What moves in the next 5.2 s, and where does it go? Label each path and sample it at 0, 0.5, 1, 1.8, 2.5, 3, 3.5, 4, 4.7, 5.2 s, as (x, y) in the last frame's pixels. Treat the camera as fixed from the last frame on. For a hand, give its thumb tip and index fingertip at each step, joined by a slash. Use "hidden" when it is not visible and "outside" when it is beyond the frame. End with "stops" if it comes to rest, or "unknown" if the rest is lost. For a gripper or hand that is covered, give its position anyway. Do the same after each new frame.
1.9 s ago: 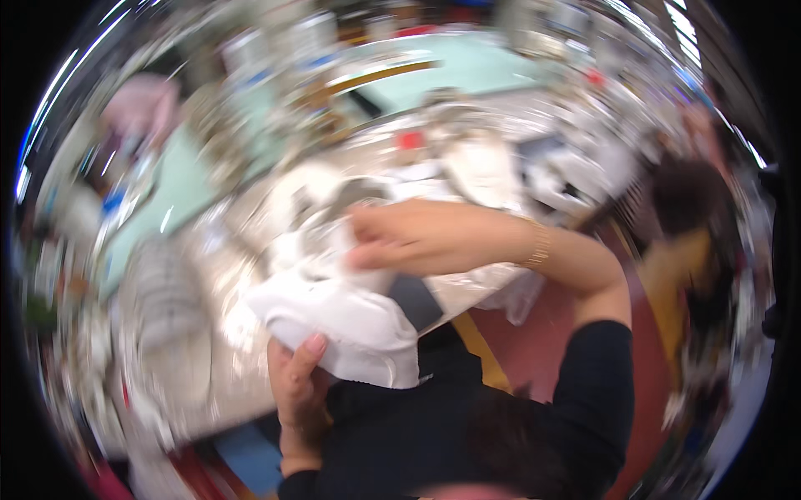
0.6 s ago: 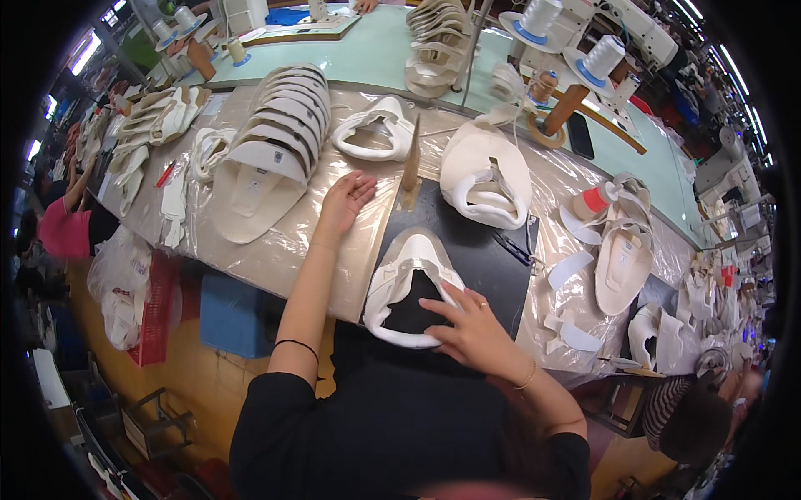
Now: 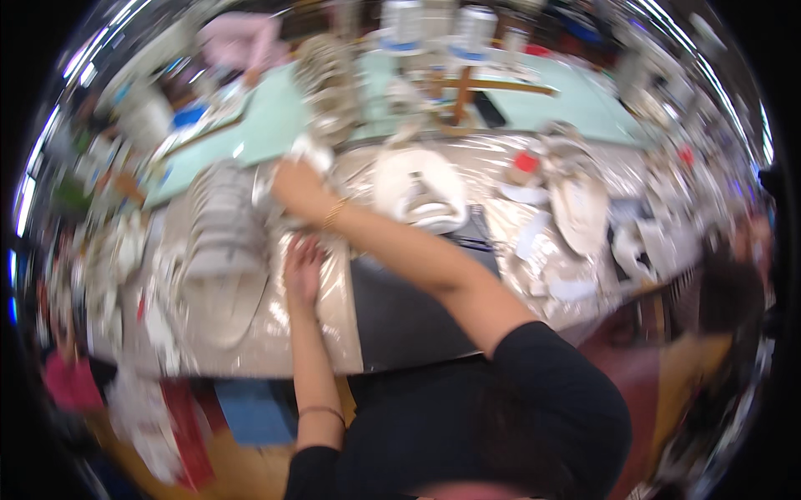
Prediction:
white shoe upper: (293, 172) (304, 203) stops
white shoe upper: hidden (685, 194) (669, 193) (660, 196) (696, 119) (649, 20) (329, 319) (223, 142) (294, 170) (294, 170)
white shoe upper: hidden (680, 209) (665, 207) (656, 208) (690, 130) (628, 56) (329, 350) (328, 318) (324, 312) (384, 298)
left hand: (291, 247)/(299, 234) (274, 251)/(281, 238) (271, 248)/(275, 243) (271, 248)/(275, 246) (258, 257)/(262, 251) (372, 243)/(378, 220) (331, 375)/(310, 343) (278, 335)/(296, 326) (288, 347)/(306, 316) (332, 320)/(376, 283)
right hand: (284, 190)/(285, 182) (401, 89)/(399, 81) (655, 184)/(666, 186) (650, 201)/(671, 200) (679, 120)/(702, 138) (611, 93)/(661, 87) (393, 393)/(374, 335) (270, 135)/(267, 94) (266, 164)/(261, 136) (446, 347)/(430, 301)

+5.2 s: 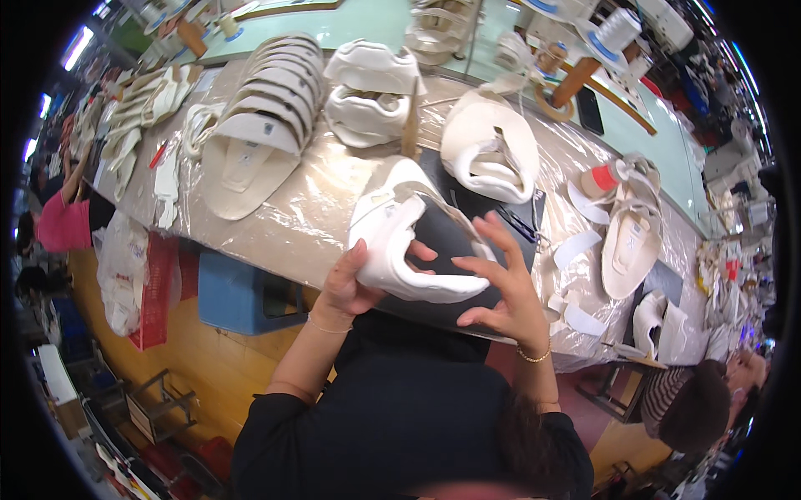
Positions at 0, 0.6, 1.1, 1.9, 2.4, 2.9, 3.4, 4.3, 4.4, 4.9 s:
white shoe upper: (411, 235) (464, 272) (474, 267) (445, 253) (401, 239) (307, 219) (309, 217) (315, 225) stops
left hand: (351, 235)/(412, 216) (426, 254)/(453, 232) (443, 279)/(465, 248) (420, 272)/(427, 239) (342, 238)/(360, 217) (274, 181)/(285, 179) (294, 186)/(277, 172) (457, 258)/(462, 252) (450, 265)/(455, 261) (474, 179)/(469, 148)
right hand: (453, 317)/(461, 262) (484, 316)/(497, 286) (519, 294)/(510, 256) (443, 312)/(497, 251) (510, 292)/(546, 251) (666, 335)/(682, 332) (679, 334)/(690, 334) (488, 202)/(499, 176) (484, 194)/(496, 169) (521, 165)/(529, 153)

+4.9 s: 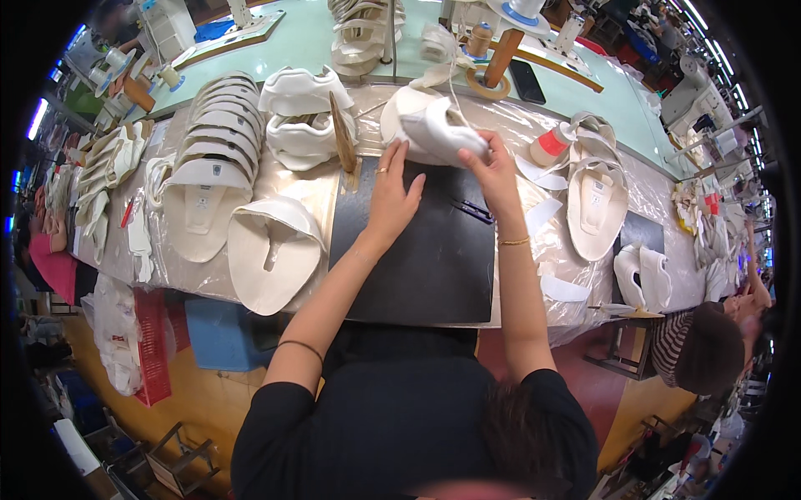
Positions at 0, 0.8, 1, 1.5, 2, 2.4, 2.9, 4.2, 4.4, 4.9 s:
cream shoe upper with white collar: (436, 127) (499, 158) (412, 245) (394, 254) (383, 258) (385, 256) (404, 260) (401, 265) stops
purple thread snips: (473, 211) (473, 211) (473, 211) (464, 209) (431, 240) (392, 269) (407, 267) (406, 272) (406, 271) (399, 283)
left hand: (418, 175)/(406, 146) (429, 276)/(429, 210) (358, 252)/(391, 245) (325, 256)/(348, 250) (377, 303)/(349, 272) (370, 294)/(353, 282) (373, 276)/(368, 267) (376, 270)/(375, 259) (377, 268)/(376, 259) (373, 286)/(371, 276)
right hand: (459, 151)/(466, 137) (493, 281)/(527, 224) (431, 320)/(429, 272) (468, 217)/(467, 201) (419, 246)/(420, 232) (376, 284)/(369, 256) (392, 287)/(395, 256) (388, 290)/(397, 258) (389, 287)/(397, 258) (387, 301)/(395, 272)

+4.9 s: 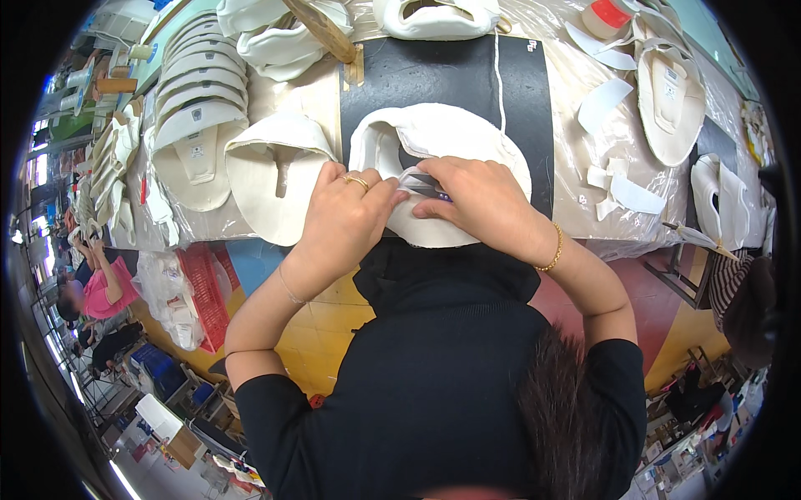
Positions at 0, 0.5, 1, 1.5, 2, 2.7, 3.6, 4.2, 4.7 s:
cream shoe upper with white collar: (438, 169) (434, 164) (445, 165) (444, 161) (449, 161) (456, 144) (450, 149) (453, 159) (455, 169)
purple thread snips: (431, 190) (443, 174) (448, 168) (454, 156) (454, 168) (469, 167) (416, 180) (425, 195) (422, 200)
left hand: (397, 198)/(392, 186) (401, 196)/(388, 167) (399, 193)/(386, 176) (397, 186)/(386, 167) (402, 192)/(398, 178) (404, 190)/(402, 176) (398, 196)/(396, 181) (405, 221)/(403, 201) (405, 226)/(405, 209)
right hand: (417, 215)/(425, 175) (422, 199)/(431, 158) (429, 196)/(436, 153) (435, 187)/(439, 145) (435, 193)/(438, 152) (457, 189)/(461, 152) (430, 193)/(430, 176) (438, 210)/(436, 193) (448, 205)/(446, 197)

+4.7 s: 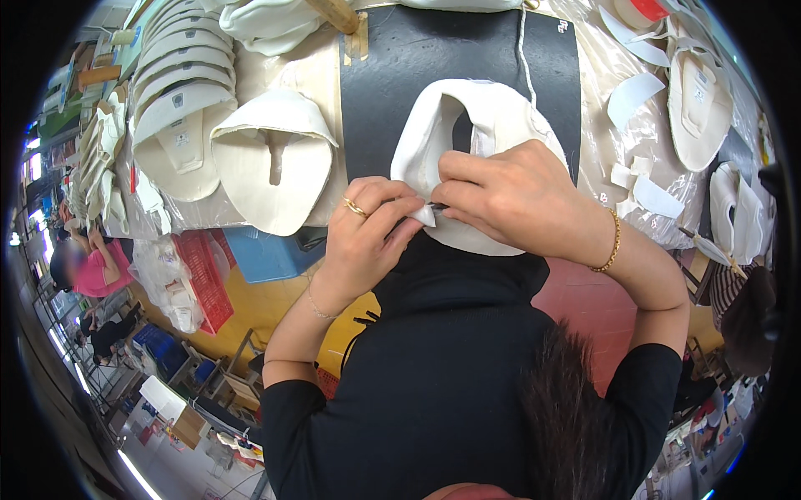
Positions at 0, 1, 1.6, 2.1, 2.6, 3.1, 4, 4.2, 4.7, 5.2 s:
cream shoe upper with white collar: (473, 160) (472, 188) (479, 187) (477, 188) (480, 192) (479, 196) (498, 182) (505, 191) (490, 201) (496, 192)
purple thread snips: (441, 206) (473, 193) (488, 158) (454, 199) (454, 202) (464, 206) (479, 205) (486, 204) (489, 171) (467, 216)
left hand: (415, 221)/(416, 204) (418, 219)/(415, 207) (411, 202)/(412, 189) (421, 204)/(421, 186) (420, 207)/(422, 190) (419, 209)/(423, 192) (445, 238)/(436, 199) (436, 226)/(433, 203) (434, 226)/(433, 207) (428, 222)/(435, 200)
right hand: (465, 203)/(464, 195) (451, 224)/(458, 191) (476, 200)/(483, 152) (460, 211)/(467, 188) (466, 211)/(472, 192) (468, 218)/(471, 194) (475, 225)/(470, 192) (489, 210)/(473, 188) (488, 203)/(482, 166) (482, 235)/(491, 209)

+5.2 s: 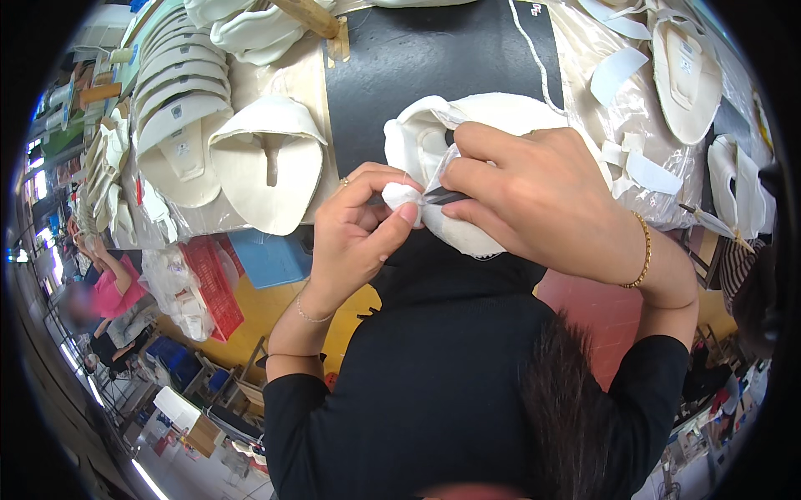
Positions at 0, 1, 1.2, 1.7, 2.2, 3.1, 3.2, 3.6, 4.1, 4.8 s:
cream shoe upper with white collar: (476, 172) (483, 179) (494, 187) (495, 203) (495, 199) (490, 191) (490, 191) (495, 200) (485, 194) (487, 186)
purple thread snips: (446, 196) (479, 173) (484, 173) (495, 173) (488, 163) (459, 215) (459, 214) (490, 188) (493, 155) (460, 220)
left hand: (410, 206)/(416, 184) (427, 220)/(427, 194) (445, 232)/(432, 193) (433, 210)/(426, 198) (435, 227)/(430, 198) (443, 249)/(441, 208) (441, 250)/(440, 209) (442, 247)/(440, 214) (432, 228)/(429, 203) (444, 246)/(444, 210)
right hand: (462, 214)/(468, 187) (455, 208)/(458, 157) (467, 219)/(474, 173) (469, 206)/(478, 169) (473, 189)/(472, 148) (486, 222)/(489, 198) (486, 220)/(490, 199) (469, 226)/(457, 163) (476, 208)/(473, 146) (486, 229)/(496, 205)

